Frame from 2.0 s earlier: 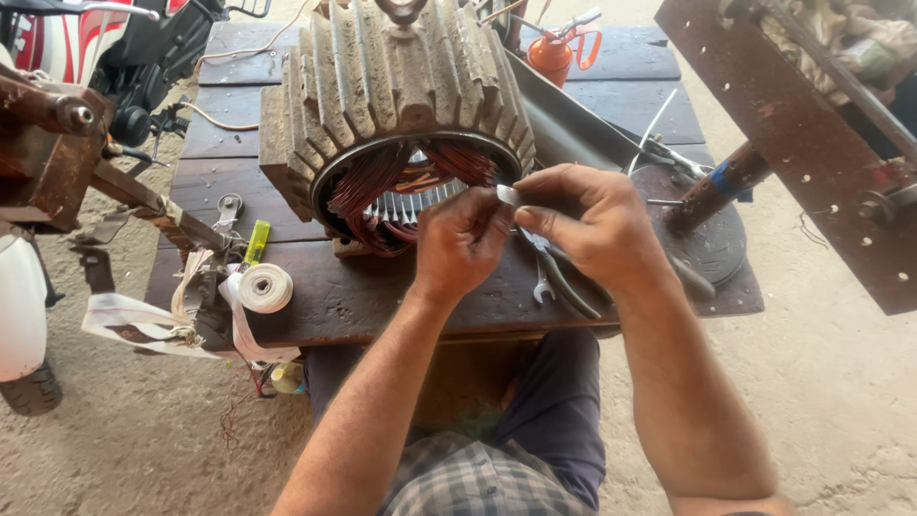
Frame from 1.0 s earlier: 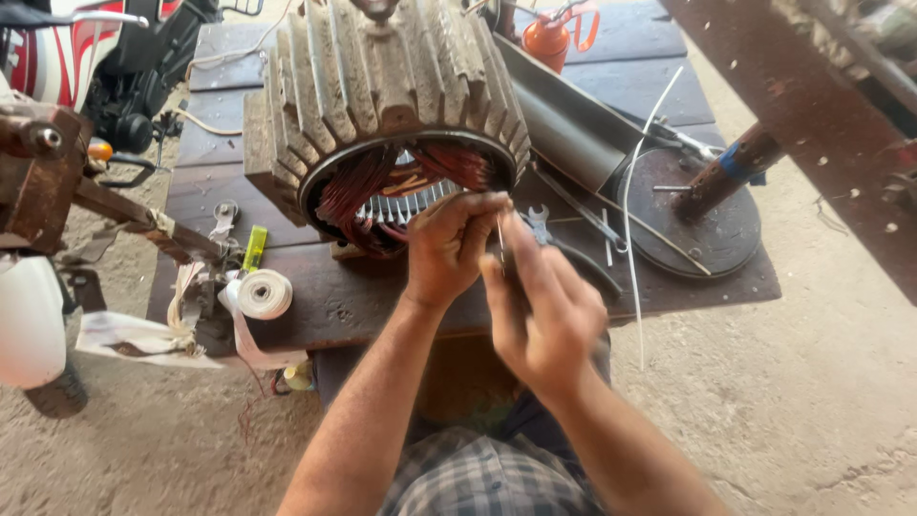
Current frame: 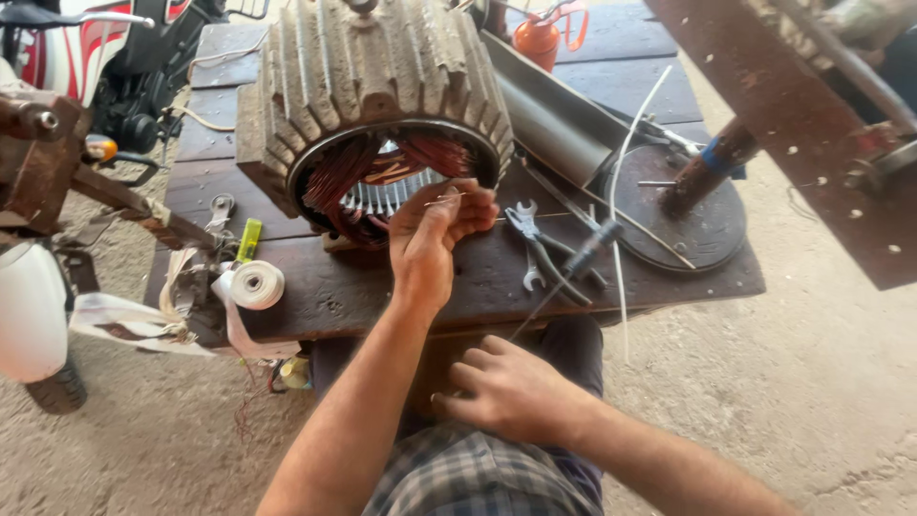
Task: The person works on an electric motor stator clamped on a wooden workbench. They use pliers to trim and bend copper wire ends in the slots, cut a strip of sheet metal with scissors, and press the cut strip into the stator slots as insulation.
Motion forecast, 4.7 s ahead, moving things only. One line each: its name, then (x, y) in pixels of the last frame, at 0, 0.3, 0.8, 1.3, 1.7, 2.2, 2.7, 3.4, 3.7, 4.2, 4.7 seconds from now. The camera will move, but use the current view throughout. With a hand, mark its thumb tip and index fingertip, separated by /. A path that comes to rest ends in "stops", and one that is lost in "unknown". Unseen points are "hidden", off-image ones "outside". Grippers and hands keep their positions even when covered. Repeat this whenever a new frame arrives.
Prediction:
copper wire ends: (444, 198) (451, 204) (511, 240) (507, 233) (510, 235) (510, 225) (500, 213) (501, 220) (500, 219) (502, 223) (512, 227)
thin file with black and red handle: (577, 267) (547, 230) (561, 203) (551, 200) (495, 204) stops
left hand: (449, 197)/(470, 188) (456, 181)/(478, 206) (504, 205)/(501, 193) (478, 196)/(496, 196) (483, 190)/(495, 195) (482, 193)/(498, 198) (490, 197)/(501, 197) stops
right hand: (460, 405)/(442, 398) (503, 334)/(495, 328) (641, 259)/(602, 249) (594, 260)/(599, 232) (513, 268)/(532, 265) (548, 215)/(559, 219) (507, 227)/(503, 205) (513, 227)/(512, 205) (506, 219)/(514, 206) (510, 235)/(523, 211) (521, 225)/(513, 223)

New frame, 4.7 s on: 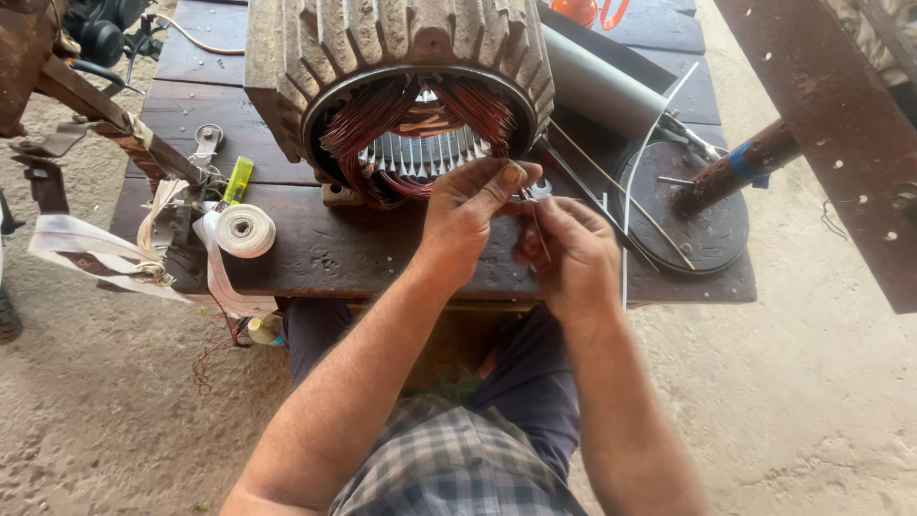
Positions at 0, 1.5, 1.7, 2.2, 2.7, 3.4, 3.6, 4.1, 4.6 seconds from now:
black-handled pliers: (555, 220) (555, 220) (555, 220) (555, 220) (555, 220) (564, 239) (556, 232) (570, 275) (543, 280)
copper wire ends: (530, 205) (535, 209) (534, 214) (531, 201) (530, 196) (533, 221) (536, 218) (521, 222) (516, 222)
left hand: (514, 170)/(527, 169) (514, 171)/(527, 174) (515, 171)/(530, 173) (513, 168)/(527, 170) (514, 167)/(527, 170) (523, 191)/(529, 192) (521, 195)/(528, 200) (507, 181)/(520, 199) (506, 182)/(517, 199)
right hand: (541, 203)/(531, 200) (536, 212)/(537, 206) (570, 206)/(572, 197) (527, 222)/(529, 219) (530, 217)/(542, 208) (568, 261)/(587, 244) (543, 259)/(569, 247) (558, 308)/(555, 299) (534, 316)/(542, 291)

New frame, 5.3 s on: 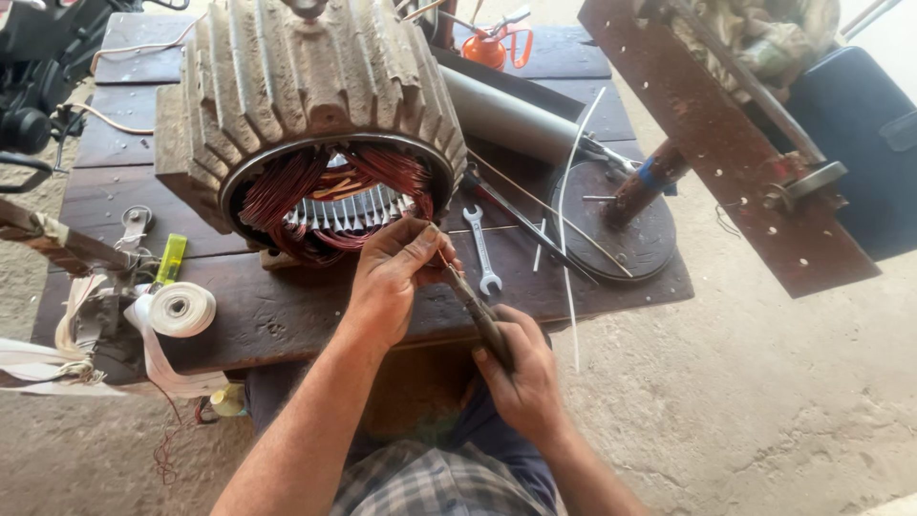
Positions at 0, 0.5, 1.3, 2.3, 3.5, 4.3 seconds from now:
black-handled pliers: (479, 312) (467, 329) (494, 305) (486, 313) (468, 315) (476, 326)
left hand: (431, 229)/(442, 240) (421, 227)/(435, 239) (423, 215)/(431, 218) (418, 220)/(421, 217) (438, 216)/(441, 215) (438, 216)/(443, 218)
right hand: (479, 347)/(482, 332) (514, 336)/(465, 356) (469, 345)/(504, 305) (469, 348)/(475, 308) (461, 384)/(476, 298) (506, 353)/(475, 331)

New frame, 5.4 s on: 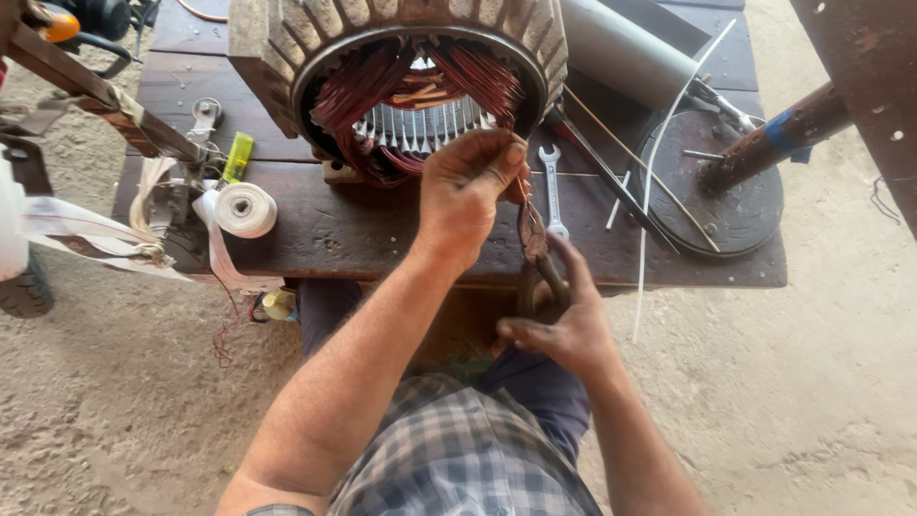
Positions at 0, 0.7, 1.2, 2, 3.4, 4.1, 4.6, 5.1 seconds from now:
black-handled pliers: (539, 264) (546, 267) (572, 254) (554, 256) (546, 224) (534, 218) stops
copper wire ends: (523, 189) (530, 182) (531, 186) (523, 186) (505, 177) (489, 182) (496, 177) (497, 178)
left hand: (518, 157)/(521, 151) (525, 157)/(527, 150) (520, 154)/(523, 147) (519, 154)/(523, 148) (497, 209)/(499, 202) (485, 207)/(484, 203) stops
right hand: (509, 329)/(551, 240) (558, 310)/(542, 262) (567, 276)/(614, 260) (537, 299)/(586, 239) (554, 262)/(538, 233) (537, 257)/(533, 228) (540, 261)/(538, 235) (536, 252)/(549, 234)

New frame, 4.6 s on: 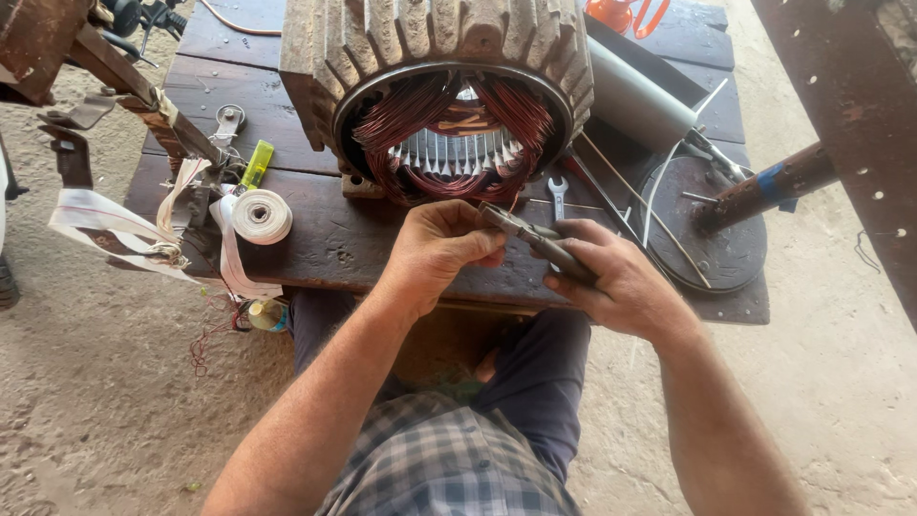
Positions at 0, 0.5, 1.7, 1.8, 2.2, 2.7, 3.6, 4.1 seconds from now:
black-handled pliers: (543, 245) (544, 239) (571, 293) (560, 294) (550, 290) (550, 302) (557, 289) (573, 283)
copper wire ends: (509, 204) (509, 204) (520, 208) (520, 208) (524, 204) (537, 218) (534, 212) (523, 224)
left hand: (498, 235)/(495, 229) (498, 236)/(494, 229) (484, 216)/(480, 201) (498, 210)/(495, 201) (521, 187)/(534, 193) (537, 195)/(544, 190) (532, 189)/(543, 191) (533, 217)/(537, 215)
right hand: (547, 286)/(545, 261) (543, 277)/(556, 261) (543, 329)/(549, 309) (533, 331)/(529, 311) (521, 323)/(511, 317) (560, 314)/(514, 327) (567, 312)/(527, 325) (559, 301)/(578, 307)

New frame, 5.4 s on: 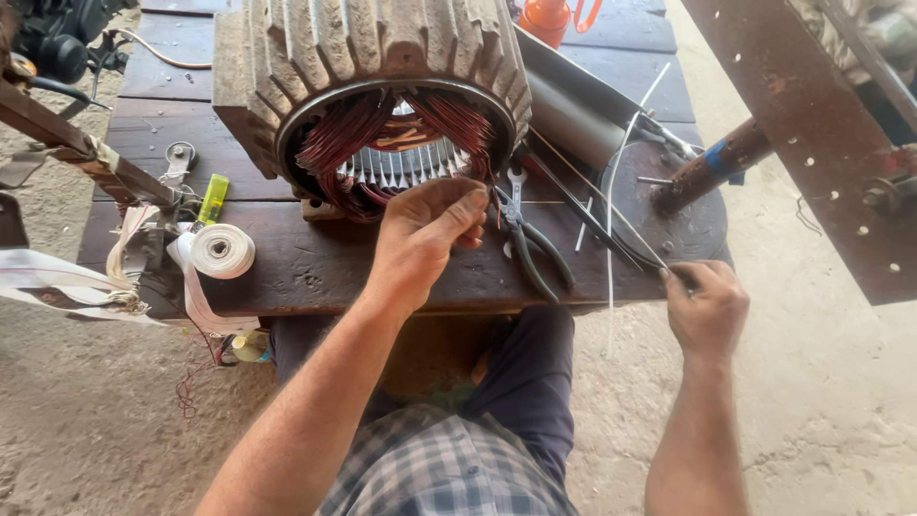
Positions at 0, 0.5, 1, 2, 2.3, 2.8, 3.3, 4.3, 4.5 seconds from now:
copper wire ends: (490, 189) (493, 195) (492, 206) (490, 202) (489, 201) (498, 228) (498, 225) (488, 188) (486, 176)
long white insulation sleeve: (609, 204) (576, 189) (513, 255) (534, 257) (538, 234) stops
thin beige insulation sleeve: (602, 196) (644, 192) (621, 173) (584, 181) (578, 179) (578, 181) (577, 180) (512, 276) (516, 290)
left hand: (479, 196)/(485, 196) (490, 208)/(505, 202) (529, 275)/(516, 243) (536, 238)/(530, 188) (471, 206)/(487, 206) (500, 200)/(503, 201) (499, 199)/(502, 199) (496, 244)/(497, 234) (500, 239)/(511, 240)
right hand: (672, 271)/(678, 265) (756, 278)/(772, 275) (713, 224)/(720, 231) (535, 344)/(541, 308) (512, 279)/(508, 276) (507, 251)/(503, 255) (507, 246)/(504, 254) (492, 198)/(494, 207) (489, 185)/(492, 192)

